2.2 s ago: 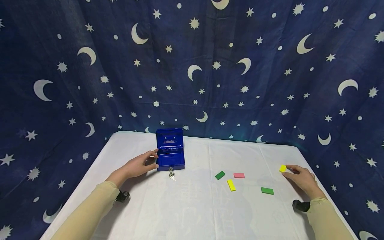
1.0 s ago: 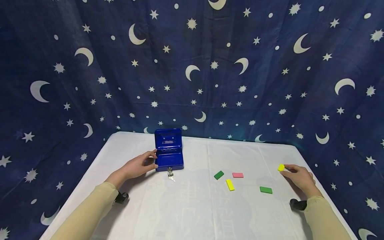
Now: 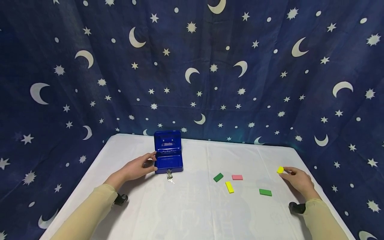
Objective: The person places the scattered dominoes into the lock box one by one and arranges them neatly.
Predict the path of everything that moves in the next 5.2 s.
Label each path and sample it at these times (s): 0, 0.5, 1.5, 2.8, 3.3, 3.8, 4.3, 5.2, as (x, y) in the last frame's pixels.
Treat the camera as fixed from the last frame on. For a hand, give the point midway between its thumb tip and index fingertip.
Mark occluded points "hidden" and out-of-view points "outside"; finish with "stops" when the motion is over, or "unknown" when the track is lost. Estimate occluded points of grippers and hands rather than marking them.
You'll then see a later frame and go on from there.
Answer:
yellow domino: (280, 170) (280, 170) (279, 167) (244, 156) (230, 155) (214, 155) (200, 155) (183, 156)
right hand: (285, 173) (286, 174) (284, 170) (248, 158) (232, 157) (216, 157) (202, 156) (186, 157)

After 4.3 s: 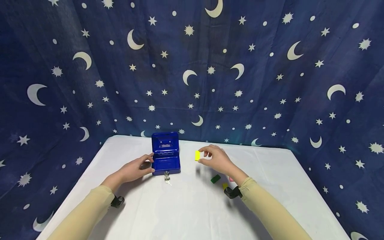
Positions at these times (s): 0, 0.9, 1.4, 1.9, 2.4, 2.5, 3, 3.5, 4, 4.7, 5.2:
yellow domino: (197, 156) (181, 157) (175, 157) (166, 158) (160, 161) (159, 161) (156, 163) stops
right hand: (200, 157) (183, 158) (177, 157) (168, 159) (162, 162) (160, 162) (158, 163) (157, 165) (157, 165) (158, 163) (167, 159)

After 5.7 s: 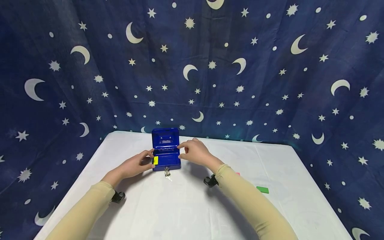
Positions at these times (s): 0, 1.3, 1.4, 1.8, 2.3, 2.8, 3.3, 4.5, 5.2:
right hand: (179, 153) (229, 158) (232, 158) (240, 163) (243, 171) (241, 175) (241, 178) (235, 179) (237, 177)

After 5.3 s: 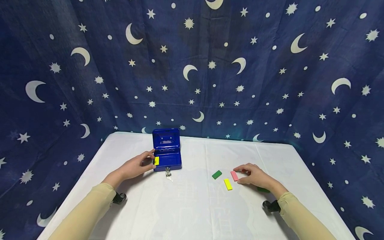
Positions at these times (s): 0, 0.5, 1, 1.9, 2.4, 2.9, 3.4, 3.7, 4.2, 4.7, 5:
pink domino: (235, 176) (234, 176) (234, 176) (235, 176) (234, 176) (234, 176) (235, 176) (235, 168) (227, 160) (218, 156) (214, 155)
right hand: (237, 177) (237, 177) (238, 177) (238, 177) (237, 177) (237, 178) (238, 177) (237, 170) (230, 162) (221, 158) (217, 157)

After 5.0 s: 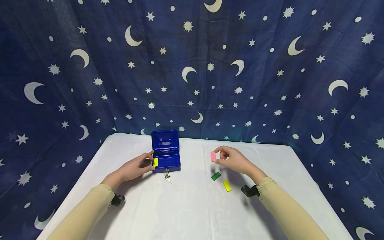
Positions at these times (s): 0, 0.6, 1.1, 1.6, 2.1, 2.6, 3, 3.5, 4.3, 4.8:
pink domino: (213, 157) (203, 155) (194, 156) (187, 157) (180, 158) (176, 157) (173, 156) (169, 157) (161, 160) (160, 161)
right hand: (216, 158) (205, 157) (196, 158) (189, 159) (182, 159) (178, 159) (174, 158) (170, 158) (162, 161) (162, 162)

